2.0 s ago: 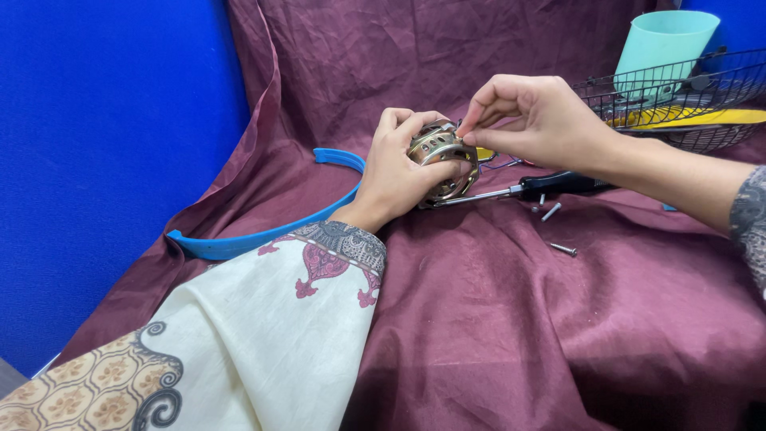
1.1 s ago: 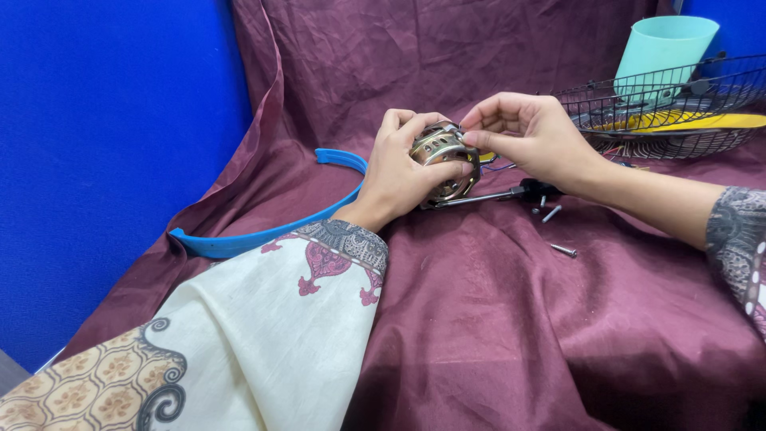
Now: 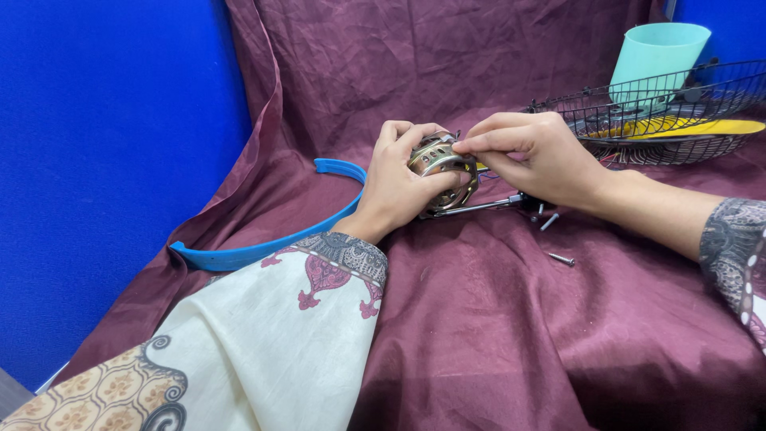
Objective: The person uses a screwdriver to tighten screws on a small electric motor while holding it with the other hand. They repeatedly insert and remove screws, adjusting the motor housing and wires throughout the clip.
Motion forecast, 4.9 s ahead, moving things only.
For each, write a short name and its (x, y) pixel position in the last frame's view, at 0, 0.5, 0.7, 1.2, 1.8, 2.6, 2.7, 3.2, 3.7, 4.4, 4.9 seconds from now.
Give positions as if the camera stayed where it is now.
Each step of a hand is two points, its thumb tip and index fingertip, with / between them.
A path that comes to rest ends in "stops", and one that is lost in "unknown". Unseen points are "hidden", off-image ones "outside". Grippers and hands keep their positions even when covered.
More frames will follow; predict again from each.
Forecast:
small metal electric motor with wires: (442, 174) (441, 172) (442, 174) (440, 173) (441, 173) (442, 176) (441, 174) (441, 177) (441, 171) (456, 178) (458, 172)
black-handled screwdriver: (529, 199) (529, 199) (529, 199) (529, 199) (529, 199) (529, 199) (529, 199) (529, 199) (539, 200) (579, 147) (579, 138)
left hand: (462, 181)/(441, 132) (462, 180)/(443, 133) (462, 181)/(443, 134) (461, 182)/(443, 134) (462, 182)/(443, 134) (461, 186)/(447, 135) (460, 185)/(446, 133) (458, 191)/(453, 136) (433, 197)/(474, 149) (406, 168)/(450, 131) (436, 168)/(437, 157)
right hand: (478, 154)/(458, 146) (470, 157)/(463, 145) (466, 148)/(465, 146) (471, 139)/(467, 145) (464, 135)/(469, 147) (470, 136)/(474, 130) (467, 131)/(471, 135) (492, 144)/(477, 131) (539, 212)/(527, 192) (579, 158)/(576, 145) (577, 151)/(582, 131)

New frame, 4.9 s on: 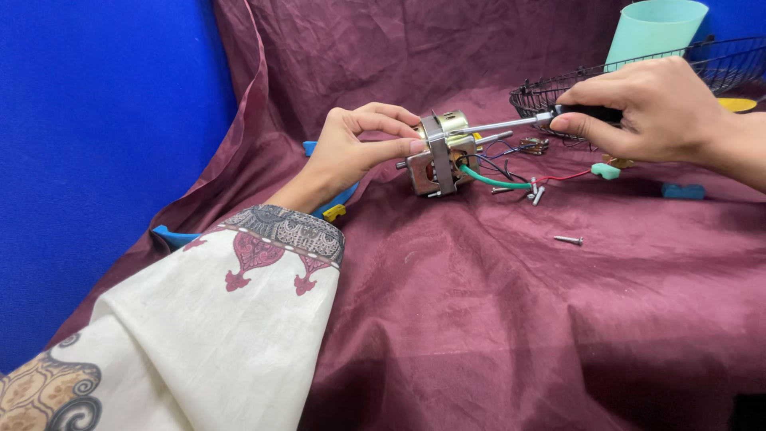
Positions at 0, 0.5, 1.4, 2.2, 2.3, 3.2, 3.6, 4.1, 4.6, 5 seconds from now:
black-handled screwdriver: (564, 115) (559, 112) (555, 118) (542, 114) (543, 112) (534, 73) stops
left hand: (416, 149)/(418, 138) (424, 157)/(416, 142) (432, 159)/(421, 120) (425, 157)/(414, 124) (423, 155)/(413, 124) (417, 152)/(409, 122) (406, 139)/(409, 114) (403, 135)/(408, 116) (407, 144)/(413, 117) (419, 142)/(414, 115)
right hand: (562, 129)/(568, 108) (561, 136)/(565, 103) (585, 137)/(575, 104) (579, 136)/(546, 101) (581, 130)/(553, 93) (613, 19)/(605, 7) (622, 21)/outside (616, 35)/(637, 18) (672, 16)/outside outside/(640, 7)

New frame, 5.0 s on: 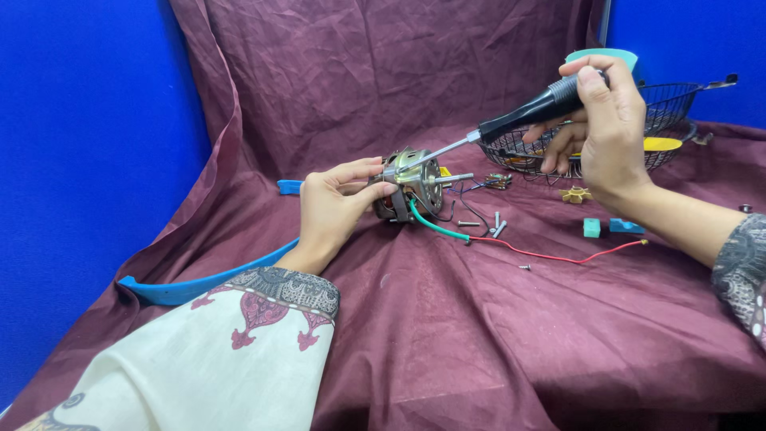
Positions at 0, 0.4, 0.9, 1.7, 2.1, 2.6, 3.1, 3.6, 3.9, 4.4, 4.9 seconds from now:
black-handled screwdriver: (492, 129) (491, 134) (501, 126) (504, 128) (500, 128) (509, 128) (504, 127) stops
left hand: (388, 188)/(382, 163) (390, 188)/(382, 166) (401, 188)/(388, 160) (395, 188)/(391, 163) (399, 189)/(390, 170) stops
right hand: (594, 71)/(571, 75) (615, 72)/(579, 78) (598, 74)/(566, 77) (586, 75)/(576, 79) (580, 77)/(577, 89) (598, 74)/(585, 78) (589, 92)/(575, 75) (583, 87)/(578, 82) (578, 78)/(579, 93) (583, 74)/(575, 92) (582, 77)/(566, 93)

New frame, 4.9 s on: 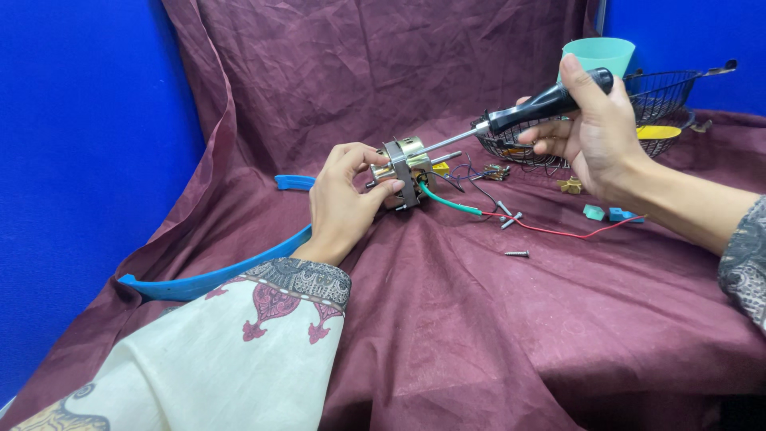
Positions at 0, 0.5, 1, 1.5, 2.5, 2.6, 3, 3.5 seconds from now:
black-handled screwdriver: (500, 121) (499, 123) (517, 97) (518, 117) (506, 125) (506, 124) (503, 122) (498, 126)
left hand: (399, 184)/(381, 160) (398, 187)/(381, 163) (405, 181)/(394, 153) (407, 183)/(401, 145) (406, 165)/(397, 151) (405, 164)/(401, 149) (409, 179)/(401, 157) (405, 178)/(401, 157)
right hand: (581, 64)/(566, 81) (562, 74)/(563, 82) (582, 50)/(569, 69) (586, 62)/(588, 74) (576, 71)/(581, 82) (578, 70)/(582, 83) (576, 71)/(579, 85) (568, 76)/(574, 90)

